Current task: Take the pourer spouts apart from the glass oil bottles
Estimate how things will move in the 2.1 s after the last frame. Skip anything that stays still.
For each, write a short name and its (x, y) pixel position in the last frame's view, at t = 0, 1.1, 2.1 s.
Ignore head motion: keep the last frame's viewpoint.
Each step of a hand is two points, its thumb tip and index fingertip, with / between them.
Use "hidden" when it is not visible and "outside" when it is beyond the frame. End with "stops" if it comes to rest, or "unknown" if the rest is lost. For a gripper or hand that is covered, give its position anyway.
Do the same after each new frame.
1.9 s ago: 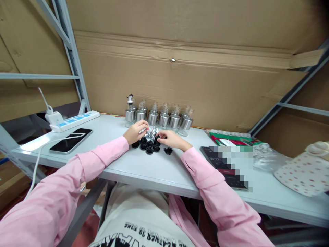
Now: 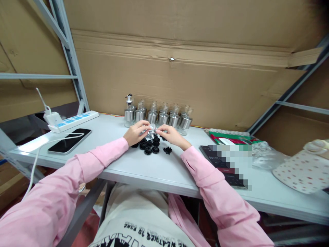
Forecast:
left hand: (148, 131)/(151, 130) (153, 138)/(155, 133) (152, 138)/(154, 133)
right hand: (156, 131)/(156, 133) (159, 126)/(159, 129) (167, 144)/(165, 145)

